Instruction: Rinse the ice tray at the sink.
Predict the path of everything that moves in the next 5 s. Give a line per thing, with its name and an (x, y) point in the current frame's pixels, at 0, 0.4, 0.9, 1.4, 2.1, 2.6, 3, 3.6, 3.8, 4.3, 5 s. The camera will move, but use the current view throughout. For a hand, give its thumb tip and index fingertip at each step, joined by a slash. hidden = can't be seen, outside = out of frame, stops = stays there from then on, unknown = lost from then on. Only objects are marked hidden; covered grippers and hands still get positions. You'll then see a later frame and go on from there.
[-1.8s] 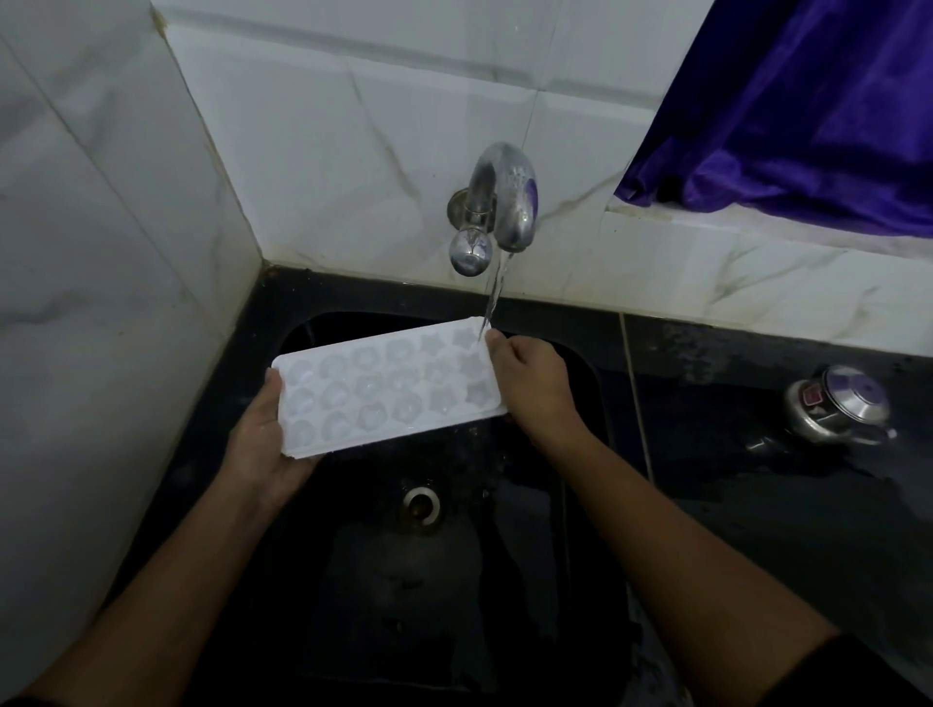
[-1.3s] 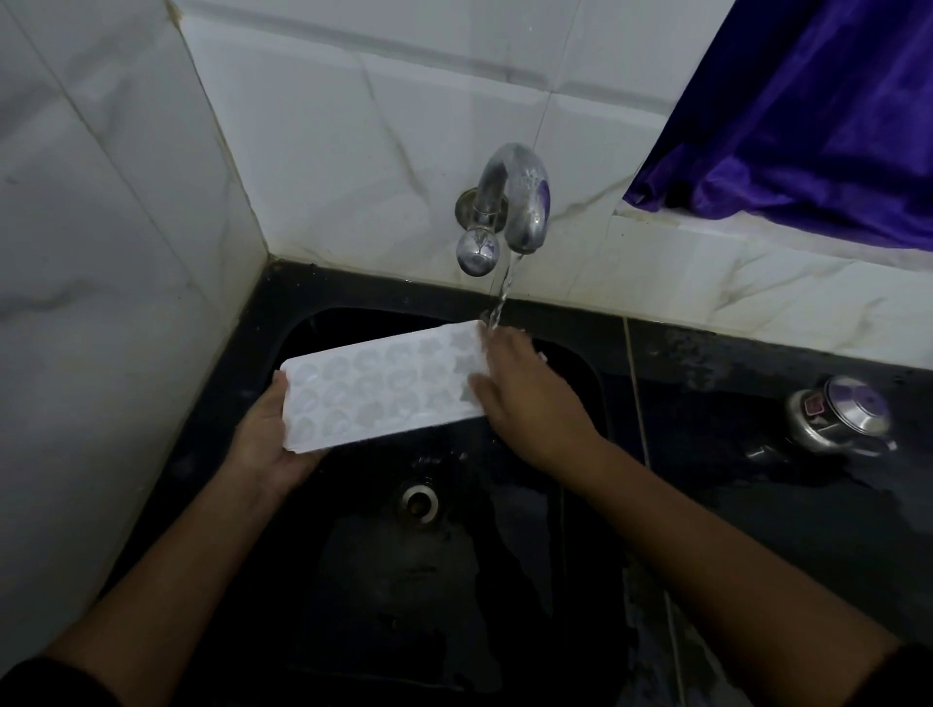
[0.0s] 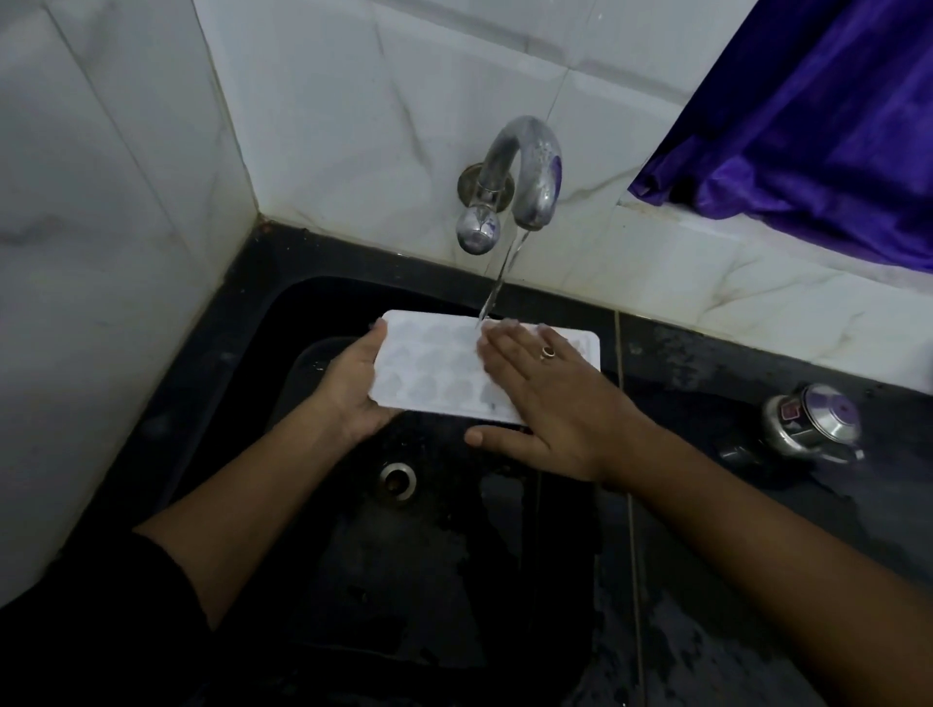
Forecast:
white plastic ice tray: (484, 369) (511, 364) (513, 362) (530, 375) (527, 370) (510, 360) (505, 362) (496, 377) (484, 380) (460, 370) (429, 379)
left hand: (381, 318)/(417, 333) (407, 315)/(446, 336) (408, 315)/(450, 330) (421, 323)/(463, 341) (417, 324)/(463, 343) (397, 320)/(449, 340) (396, 320)/(445, 338) (382, 325)/(430, 342) (375, 332)/(426, 346) (347, 333)/(398, 344) (320, 340)/(373, 351)
right hand: (467, 445)/(480, 344) (458, 465)/(464, 358) (452, 444)/(454, 350) (433, 440)/(443, 348) (431, 456)/(430, 380) (412, 434)/(428, 363) (399, 394)/(429, 331) (413, 374)/(447, 328) (425, 374)/(463, 335) (411, 365)/(441, 330) (422, 373)/(451, 337)

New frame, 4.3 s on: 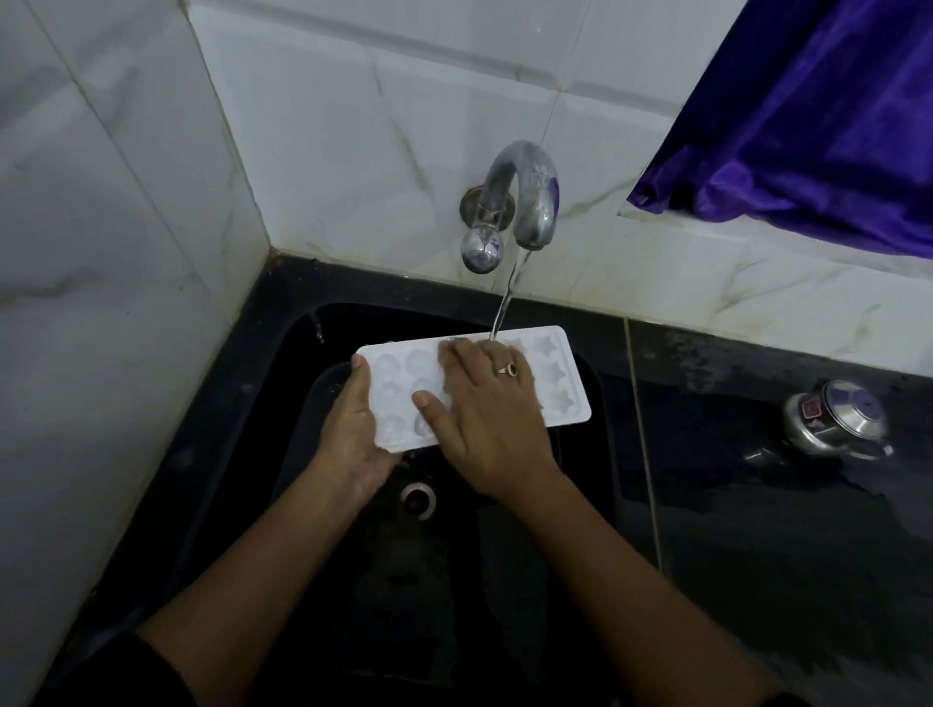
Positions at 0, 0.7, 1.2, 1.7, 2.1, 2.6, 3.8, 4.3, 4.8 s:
white plastic ice tray: (472, 388) (443, 399) (403, 399) (412, 376) (460, 375) (505, 374) (480, 415) (488, 420) (494, 403)
left hand: (360, 358)/(410, 366) (335, 367)/(386, 374) (293, 374)/(344, 375) (305, 353)/(356, 352) (353, 350)/(402, 354) (399, 346)/(445, 357) (446, 382)/(454, 376) (455, 375)/(468, 377) (427, 356)/(467, 383)
right hand: (424, 387)/(452, 350) (435, 394)/(462, 356) (486, 427)/(491, 367) (506, 414)/(501, 409) (510, 418)/(504, 415) (473, 430)/(466, 434) (486, 368)/(511, 386) (460, 406)/(487, 373) (441, 443)/(445, 390)

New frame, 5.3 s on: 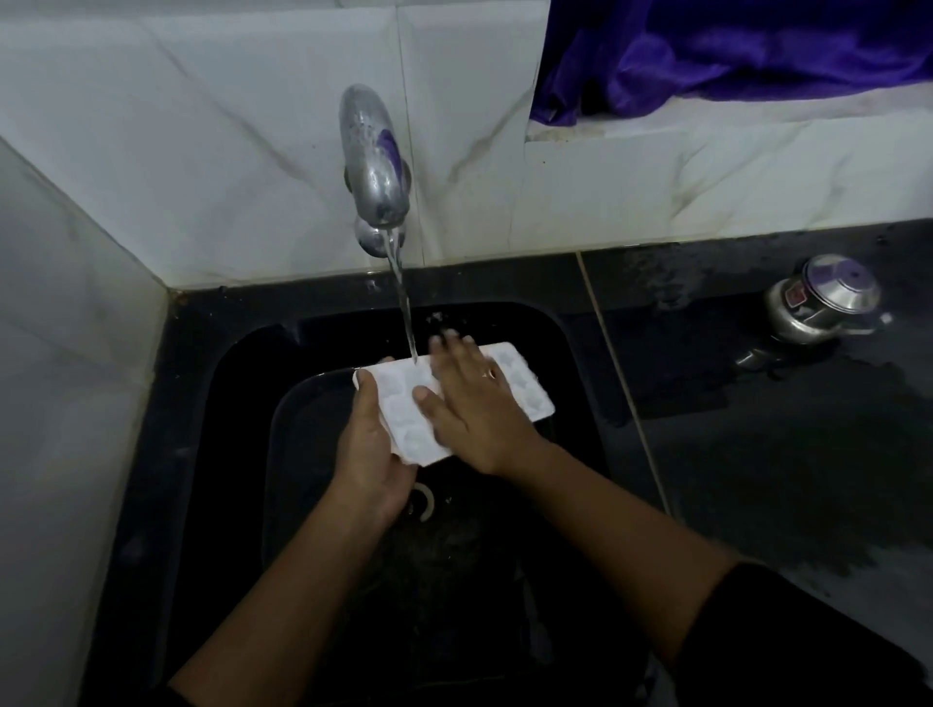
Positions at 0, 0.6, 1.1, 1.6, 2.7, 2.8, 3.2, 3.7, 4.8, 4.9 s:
white plastic ice tray: (456, 401) (398, 411) (396, 413) (339, 421) (375, 440) (382, 425) (377, 406) (377, 410) (433, 389) (450, 387)
left hand: (369, 373)/(421, 379) (335, 379)/(364, 371) (340, 378)/(367, 370) (202, 400)/(267, 381) (244, 405)/(311, 401) (246, 394)/(322, 388) (356, 407)/(360, 383) (347, 415)/(347, 381) (407, 393)/(420, 370) (414, 397)/(426, 374)
right hand: (426, 382)/(448, 342) (368, 406)/(398, 375) (403, 360)/(434, 342) (443, 387)/(422, 381) (456, 367)/(437, 381) (473, 373)/(453, 382) (434, 402)/(430, 404) (415, 363)/(417, 373) (456, 394)/(439, 403) (466, 399)/(447, 401)

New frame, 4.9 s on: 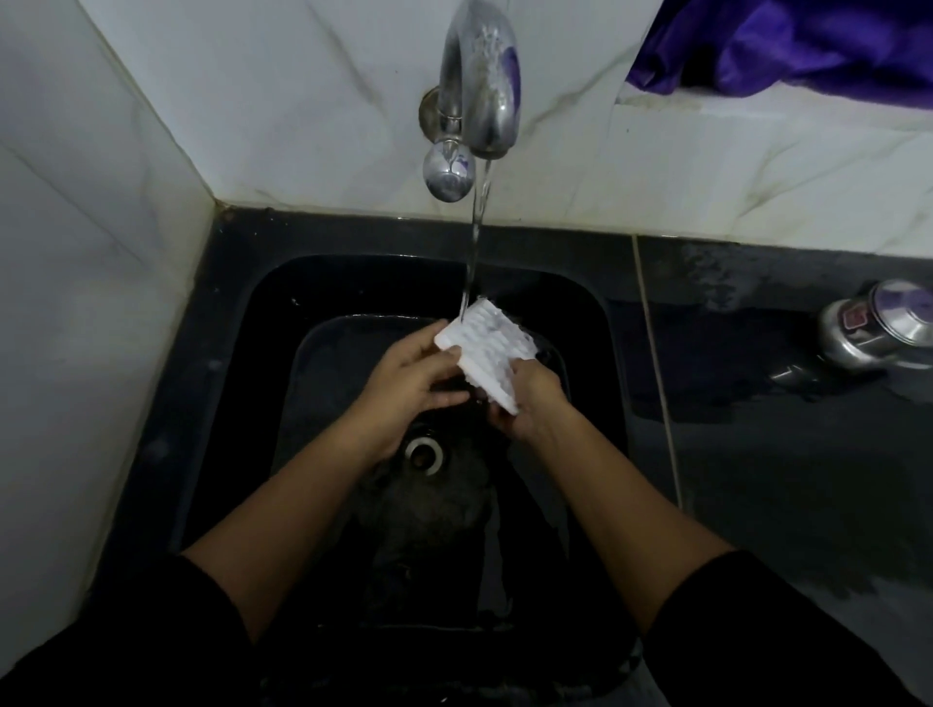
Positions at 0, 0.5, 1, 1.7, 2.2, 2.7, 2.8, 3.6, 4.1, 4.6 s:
white plastic ice tray: (487, 348) (492, 352) (492, 369) (505, 360) (480, 419) (459, 401) (447, 386) (435, 365) stops
left hand: (453, 351)/(468, 330) (435, 345)/(453, 335) (443, 358)/(447, 345) (444, 338)/(438, 320) (428, 316)/(431, 327) (382, 303)/(421, 336) (355, 306)/(412, 336) (378, 331)/(429, 323) stops
right hand: (498, 364)/(479, 363) (503, 369)/(485, 366) (522, 368)/(508, 377) (535, 350)/(522, 353) (510, 392)/(503, 397) (497, 341)/(518, 366) (507, 308)/(524, 347) (450, 327)/(483, 313) (401, 355)/(422, 328) (411, 359)/(420, 330)

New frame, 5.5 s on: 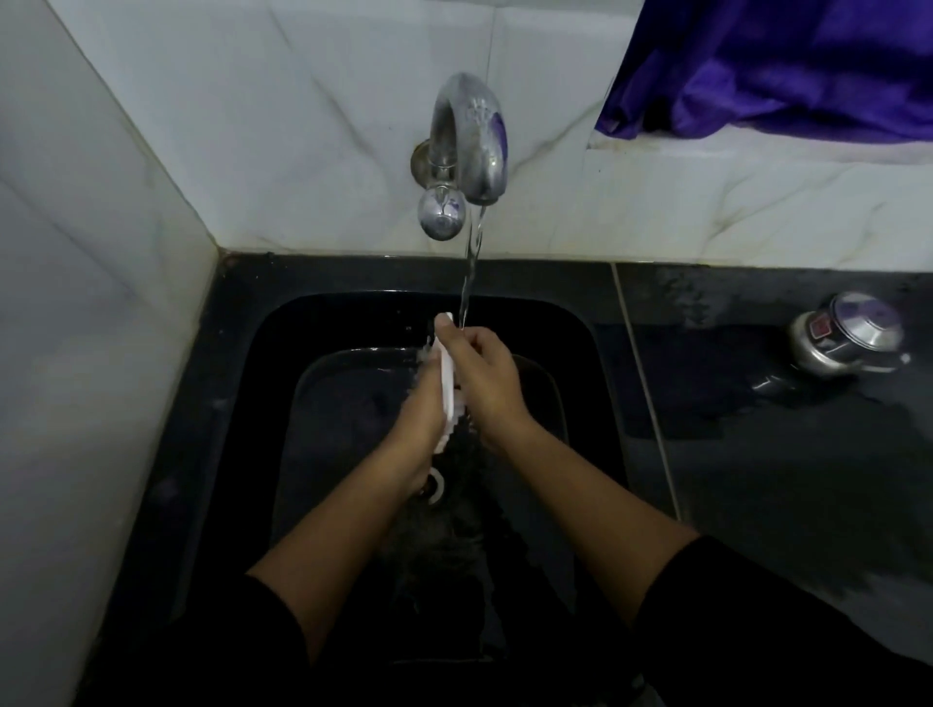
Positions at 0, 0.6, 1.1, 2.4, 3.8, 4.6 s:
white plastic ice tray: (448, 383) (425, 398) (414, 386) (521, 326) (479, 350) (391, 348)
left hand: (427, 343)/(464, 368) (337, 379)/(391, 373) (308, 366)/(375, 353) (420, 309)/(484, 312) (351, 324)/(421, 315) (279, 344)/(335, 328)
right hand: (447, 320)/(439, 349) (500, 365)/(513, 347) (507, 319)/(498, 339) (444, 413)/(454, 322) (402, 414)/(420, 310) (408, 449)/(415, 343)

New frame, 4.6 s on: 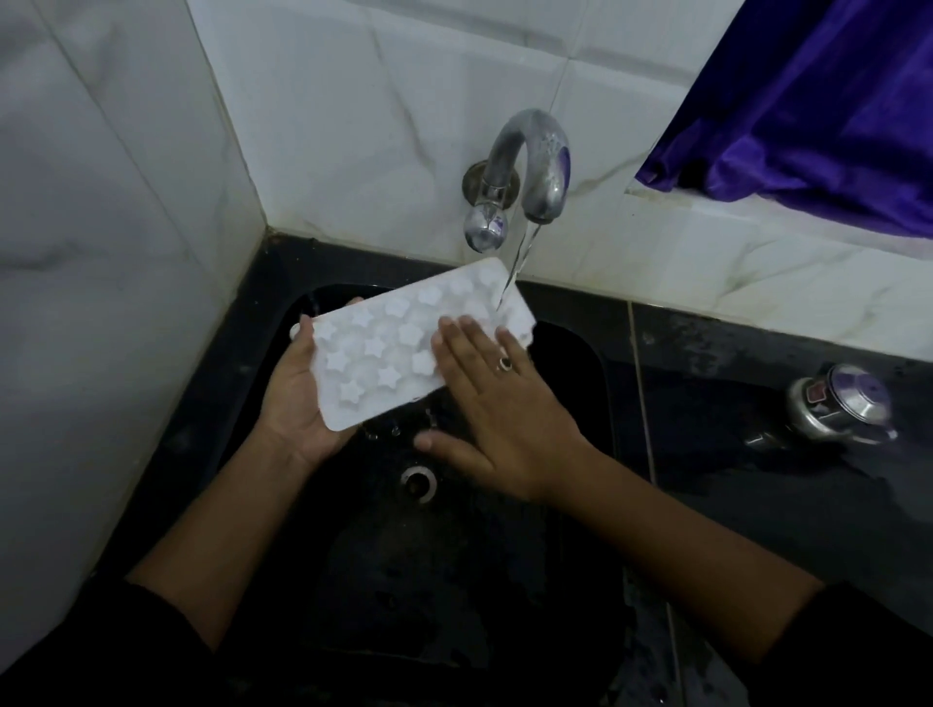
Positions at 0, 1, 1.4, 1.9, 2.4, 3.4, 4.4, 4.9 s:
white plastic ice tray: (418, 343) (393, 367) (452, 389) (466, 388) (465, 387) (446, 383) (379, 382) (378, 405)
left hand: (318, 321)/(370, 315) (297, 342)/(352, 331) (403, 339)/(449, 344) (434, 310)/(468, 354) (448, 316)/(477, 357) (382, 321)/(429, 341) (289, 338)/(353, 345) (277, 384)/(337, 376)
right hand: (425, 435)/(444, 340) (428, 389)/(463, 317) (478, 335)/(508, 339) (452, 350)/(475, 348) (464, 338)/(484, 342) (459, 349)/(481, 369) (468, 339)/(460, 364) (471, 342)/(459, 382)

